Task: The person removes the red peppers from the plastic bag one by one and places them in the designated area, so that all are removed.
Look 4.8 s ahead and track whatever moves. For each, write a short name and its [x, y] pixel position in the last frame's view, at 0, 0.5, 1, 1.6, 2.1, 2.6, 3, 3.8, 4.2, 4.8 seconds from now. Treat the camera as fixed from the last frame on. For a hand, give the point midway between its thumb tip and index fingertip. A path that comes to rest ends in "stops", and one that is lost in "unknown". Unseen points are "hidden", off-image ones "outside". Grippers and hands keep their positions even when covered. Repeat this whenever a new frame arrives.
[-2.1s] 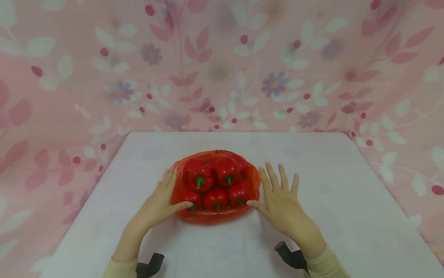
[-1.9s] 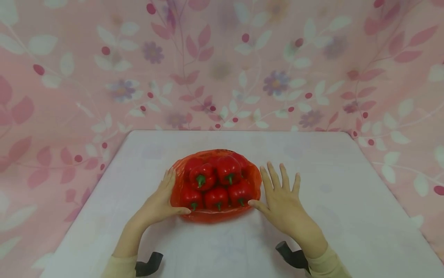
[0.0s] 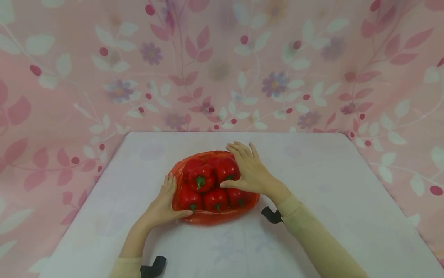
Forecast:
red bell pepper: [228, 171] [226, 170] [226, 168] [226, 169] [233, 162] [243, 158] [261, 153] [275, 151] [271, 153] [268, 160]
right hand: [222, 166] [220, 167] [221, 169] [221, 170] [230, 162] [241, 157] [259, 153] [273, 151] [268, 154] [266, 157]

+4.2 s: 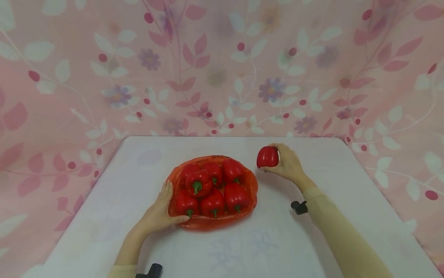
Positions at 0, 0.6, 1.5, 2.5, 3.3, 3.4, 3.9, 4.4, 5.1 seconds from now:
red bell pepper: [198, 183] [198, 183] [198, 183] [198, 183] [198, 183] [198, 183] [197, 180] [197, 180] [203, 174]
right hand: [265, 158] [263, 161] [261, 155] [221, 167] [194, 177] [192, 175] [197, 173] [196, 178] [200, 171]

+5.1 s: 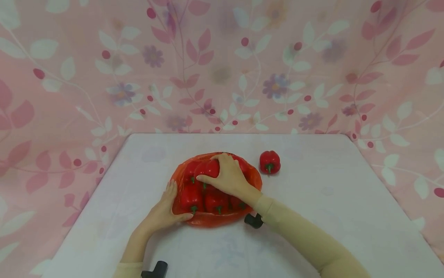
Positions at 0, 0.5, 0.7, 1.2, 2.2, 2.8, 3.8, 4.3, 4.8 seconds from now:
red bell pepper: [207, 171] [221, 163] [223, 164] [231, 165] [260, 169] [275, 170] [281, 179] stops
right hand: [204, 169] [216, 161] [218, 162] [226, 165] [252, 169] [268, 170] [274, 179] stops

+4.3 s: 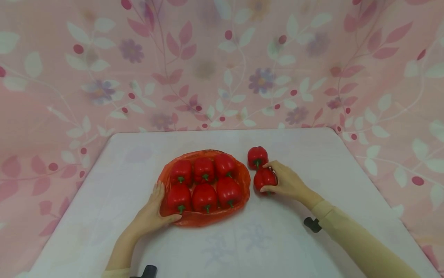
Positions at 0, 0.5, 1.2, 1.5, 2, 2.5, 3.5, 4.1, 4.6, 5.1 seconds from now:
red bell pepper: [229, 192] [229, 192] [229, 192] [229, 192] [229, 192] [229, 192] [224, 191] [224, 190] [225, 174] [229, 167]
right hand: [261, 179] [261, 178] [260, 178] [259, 175] [242, 171] [224, 180] [217, 194] [216, 193] [219, 174] [223, 167]

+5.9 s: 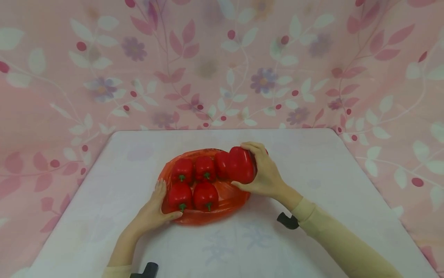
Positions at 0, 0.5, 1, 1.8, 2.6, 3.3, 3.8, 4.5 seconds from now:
red bell pepper: [241, 165] [253, 170] [265, 174] [275, 188] [268, 206] stops
right hand: [236, 164] [248, 169] [260, 174] [272, 190] [261, 208] [262, 209] [259, 190] [240, 183]

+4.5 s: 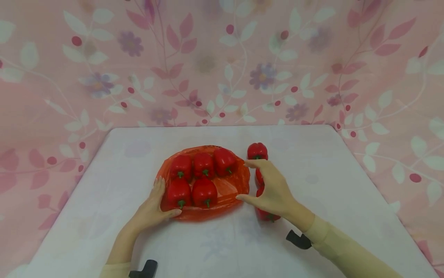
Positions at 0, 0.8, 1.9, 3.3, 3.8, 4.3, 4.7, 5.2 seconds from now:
red bell pepper: [205, 192] [205, 192] [200, 191] [209, 172] [220, 165] [230, 161] [244, 157] [262, 156]
right hand: [239, 180] [205, 181] [194, 192] [205, 172] [214, 165] [225, 163] [241, 158] [259, 157]

